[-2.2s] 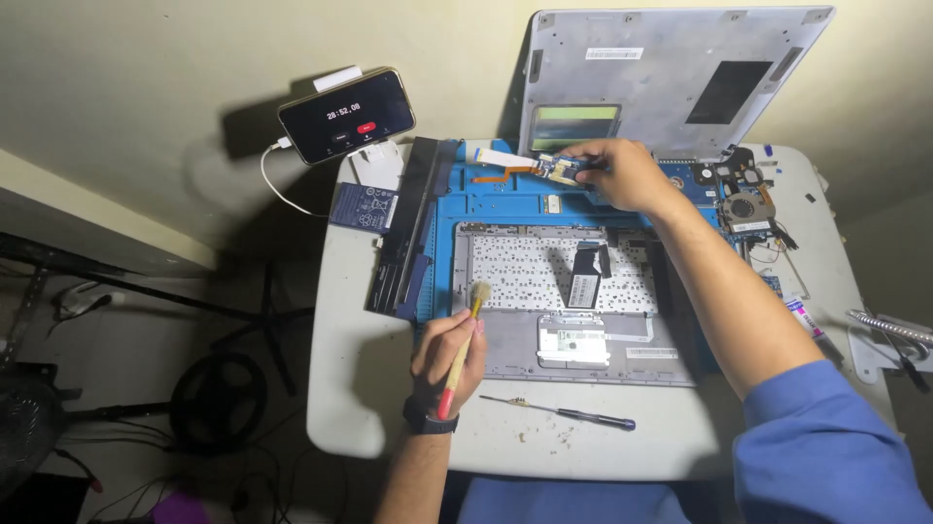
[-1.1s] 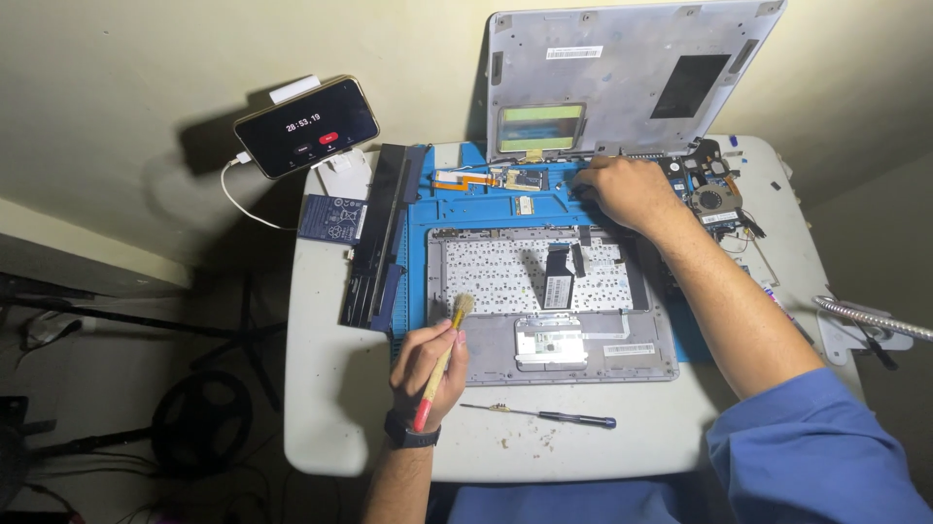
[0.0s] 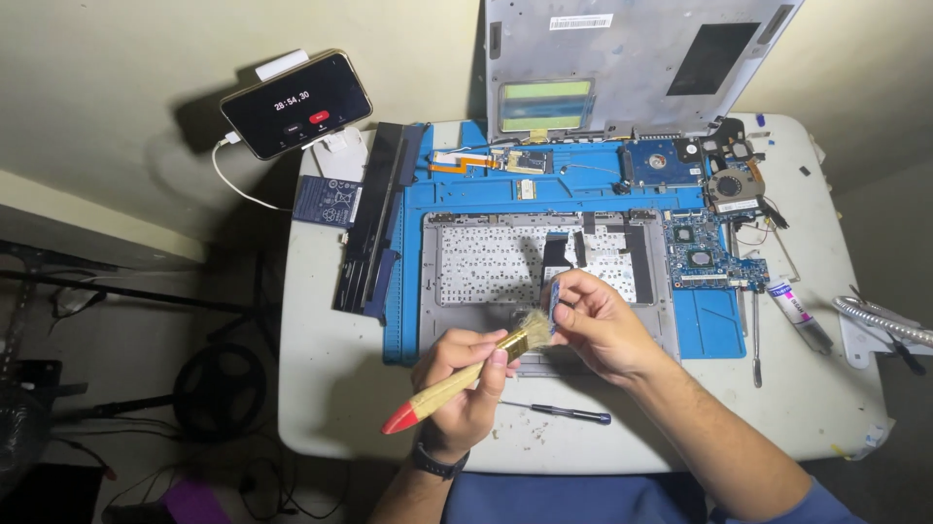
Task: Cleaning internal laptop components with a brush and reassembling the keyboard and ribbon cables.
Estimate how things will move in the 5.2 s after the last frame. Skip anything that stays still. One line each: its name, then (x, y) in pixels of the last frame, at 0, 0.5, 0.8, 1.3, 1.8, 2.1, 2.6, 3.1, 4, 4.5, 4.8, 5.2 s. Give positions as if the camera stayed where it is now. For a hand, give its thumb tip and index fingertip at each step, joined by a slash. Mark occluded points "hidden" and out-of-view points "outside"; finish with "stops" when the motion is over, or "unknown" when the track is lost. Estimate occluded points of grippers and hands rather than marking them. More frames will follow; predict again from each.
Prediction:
wooden brush with red tip: (466, 377) (476, 376) (432, 368) (441, 373) (468, 369) (468, 369) (465, 372) (431, 358) (500, 352) (463, 332) (467, 331) (453, 378)
small blue circuit board: (554, 303) (545, 319) (566, 318) (566, 315) (537, 319) (538, 322) (544, 322) (554, 345) (532, 346) (562, 320) (571, 334) (574, 339)
left hand: (497, 355)/(493, 355) (504, 350)/(497, 350) (452, 344)/(442, 347) (463, 353)/(453, 355) (495, 348)/(488, 349) (497, 349)/(490, 350) (494, 357)/(489, 355) (442, 338)/(462, 363) (515, 338)/(525, 345) (467, 331)/(465, 337) (477, 330)/(466, 328) (459, 365)/(489, 344)
right hand: (554, 312)/(551, 299) (545, 335)/(540, 322) (567, 324)/(562, 331) (574, 310)/(571, 311) (542, 338)/(541, 311) (540, 344)/(536, 322) (545, 342)/(541, 321) (560, 343)/(563, 349) (535, 346)/(528, 331) (563, 314)/(553, 303) (572, 324)/(558, 306) (578, 335)/(561, 317)

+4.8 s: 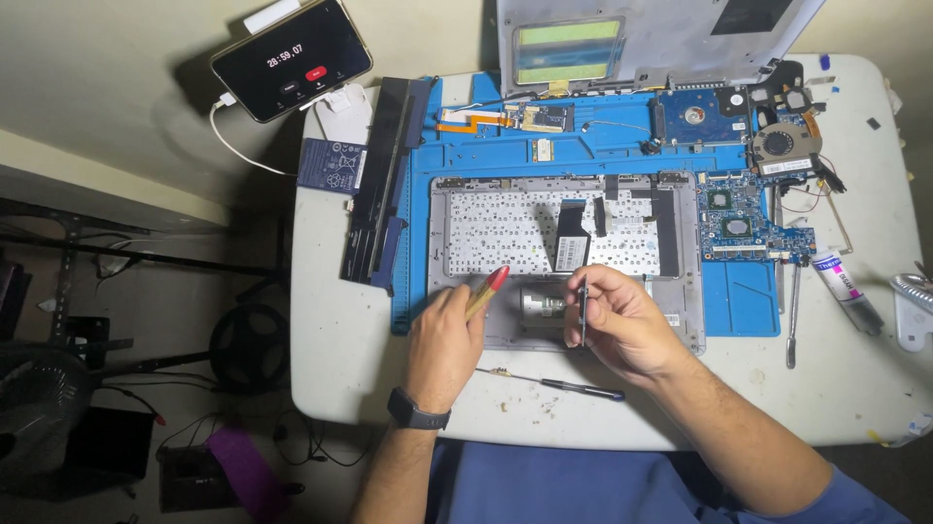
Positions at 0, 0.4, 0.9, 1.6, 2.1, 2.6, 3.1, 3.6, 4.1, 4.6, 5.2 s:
wooden brush with red tip: (474, 306) (445, 368) (481, 383) (484, 386) (444, 369) (483, 327) (490, 337) (476, 362) (477, 354) (471, 346) (474, 346)
small blue circuit board: (583, 311) (585, 318) (563, 324) (562, 324) (567, 315) (585, 300) (632, 324) (559, 334) (554, 334) stops
left hand: (484, 304)/(473, 302) (447, 357)/(487, 329) (499, 349)/(522, 337) (513, 350)/(530, 346) (467, 325)/(476, 316) (476, 325)/(479, 299) (496, 325)/(505, 308) (537, 332)/(533, 324) stops
right hand: (584, 302)/(571, 282) (590, 314)/(573, 295) (568, 326)/(547, 294) (564, 324)/(548, 291) (570, 311)/(555, 278) (590, 290)/(593, 268) (642, 319)/(632, 292) (564, 331)/(563, 303) (556, 336)/(551, 303) stops

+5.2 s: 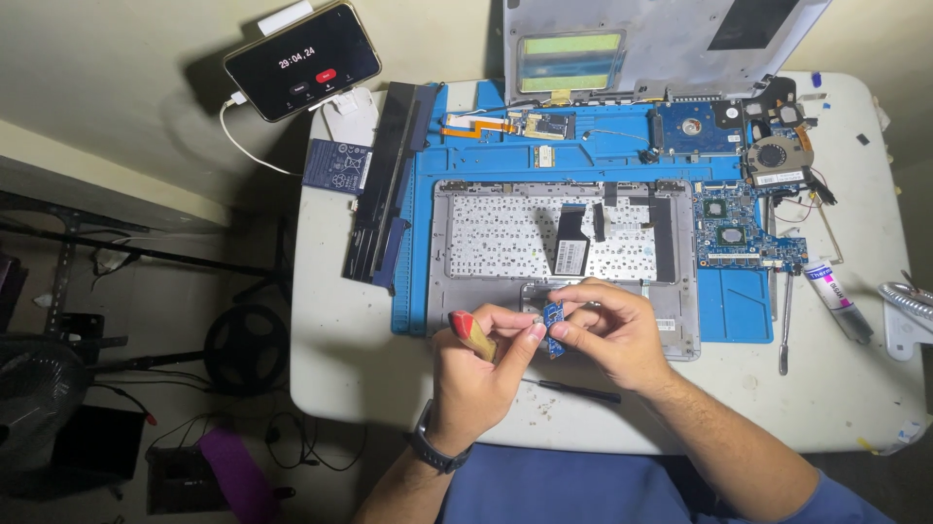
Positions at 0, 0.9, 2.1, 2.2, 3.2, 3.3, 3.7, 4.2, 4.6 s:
wooden brush with red tip: (478, 341) (431, 335) (338, 346) (347, 328) (421, 232) (417, 232) (440, 223) (475, 199) (487, 187)
small blue circuit board: (553, 327) (574, 295) (609, 121) stops
black keyboard ribbon cable with white label: (571, 242) (571, 242) (566, 252) (555, 311) stops
left hand: (537, 328)/(531, 323) (475, 318)/(493, 308) (333, 320)/(393, 312) (324, 311)/(389, 290) (439, 235)/(425, 242) (437, 234)/(419, 241) (462, 216)/(445, 232) (491, 193)/(483, 205) (502, 186)/(502, 187)
right hand: (555, 331)/(554, 298) (578, 299)/(573, 267) (572, 247)/(567, 202) (549, 319)/(550, 244) (543, 325)/(541, 267) stops

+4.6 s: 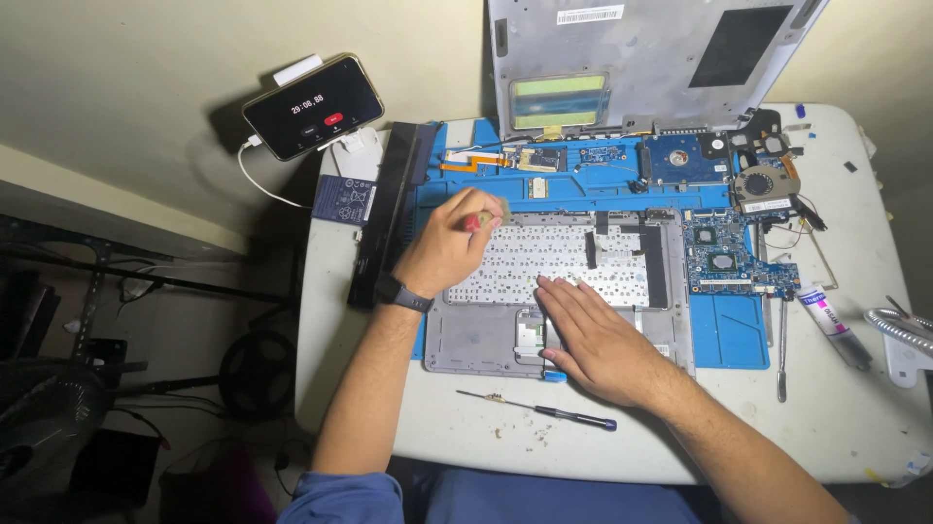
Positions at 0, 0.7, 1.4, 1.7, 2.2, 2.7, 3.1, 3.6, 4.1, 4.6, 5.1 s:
wooden brush with red tip: (483, 218) (482, 202) (453, 208) (451, 195) (458, 210) (448, 242) (447, 283) (477, 301) (472, 299) (497, 290) (490, 297)
black keyboard ribbon cable with white label: (553, 341) (552, 341) (551, 341) (553, 341) (551, 341) (551, 340) (550, 339) (553, 340) (559, 325) (561, 274) (561, 274)
left hand: (497, 217)/(497, 218) (497, 206)/(491, 201) (469, 209)/(457, 210) (459, 196)/(448, 199) (474, 209)/(457, 215) (460, 245)/(448, 250) (457, 288)/(440, 299) (492, 298)/(489, 296) (488, 299)/(480, 299) (515, 288)/(501, 295) (506, 293)/(493, 305)
right hand: (542, 351)/(540, 296) (542, 351)/(540, 296) (541, 351)/(539, 294) (541, 352)/(539, 294) (541, 352)/(539, 294) (540, 351)/(538, 293) (539, 351)/(537, 293) (539, 355)/(539, 292) (560, 403)/(545, 296) (584, 286)/(578, 275) (577, 297)/(580, 278)

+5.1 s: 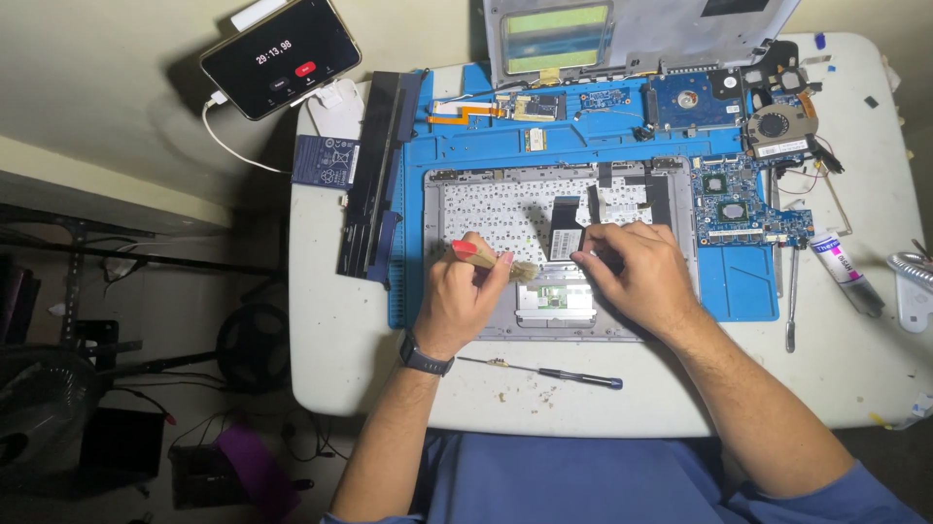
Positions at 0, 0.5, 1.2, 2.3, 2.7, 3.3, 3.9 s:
wooden brush with red tip: (491, 261) (468, 289) (471, 313) (427, 317) (424, 317) (392, 304) (392, 274)
left hand: (508, 255)/(494, 269) (487, 284)/(479, 292) (497, 311)/(488, 315) (440, 318)/(437, 318) (438, 315)/(438, 319) (402, 301)/(401, 303) (405, 267)/(408, 273)

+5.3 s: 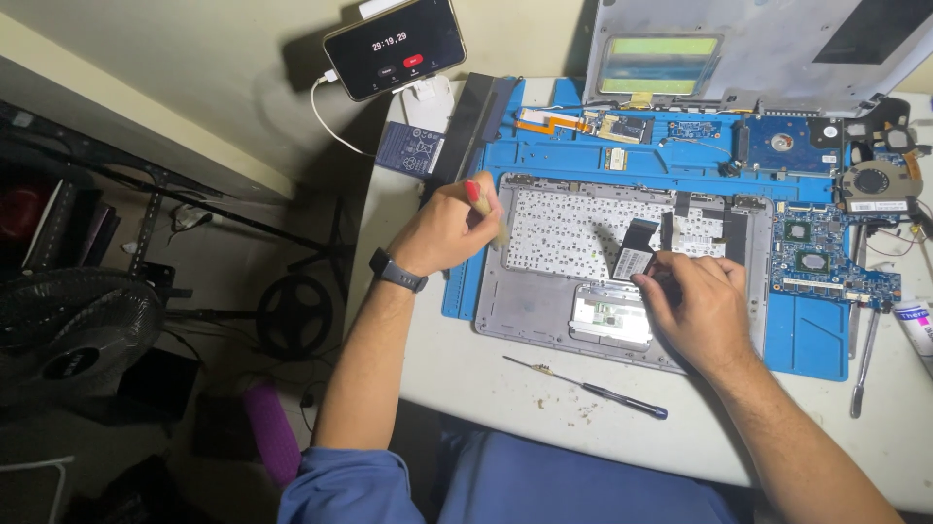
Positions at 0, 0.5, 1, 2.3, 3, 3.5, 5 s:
wooden brush with red tip: (484, 208) (482, 166) (488, 187) (477, 249) (459, 277) (467, 294) (512, 159)
black keyboard ribbon cable with white label: (636, 250) (636, 250) (636, 250) (636, 250) (636, 250) (636, 250) (623, 309)
left hand: (499, 206)/(486, 213) (493, 164)/(490, 173) (499, 193)/(492, 198) (501, 246)/(481, 256) (480, 278)/(461, 294) (484, 298)/(463, 315) (538, 157)/(523, 159)
right hand: (645, 278)/(654, 265) (644, 279)/(655, 265) (643, 280)/(655, 264) (645, 279)/(656, 265) (637, 280)/(659, 265) (638, 280)/(658, 265) (641, 296)/(646, 291)

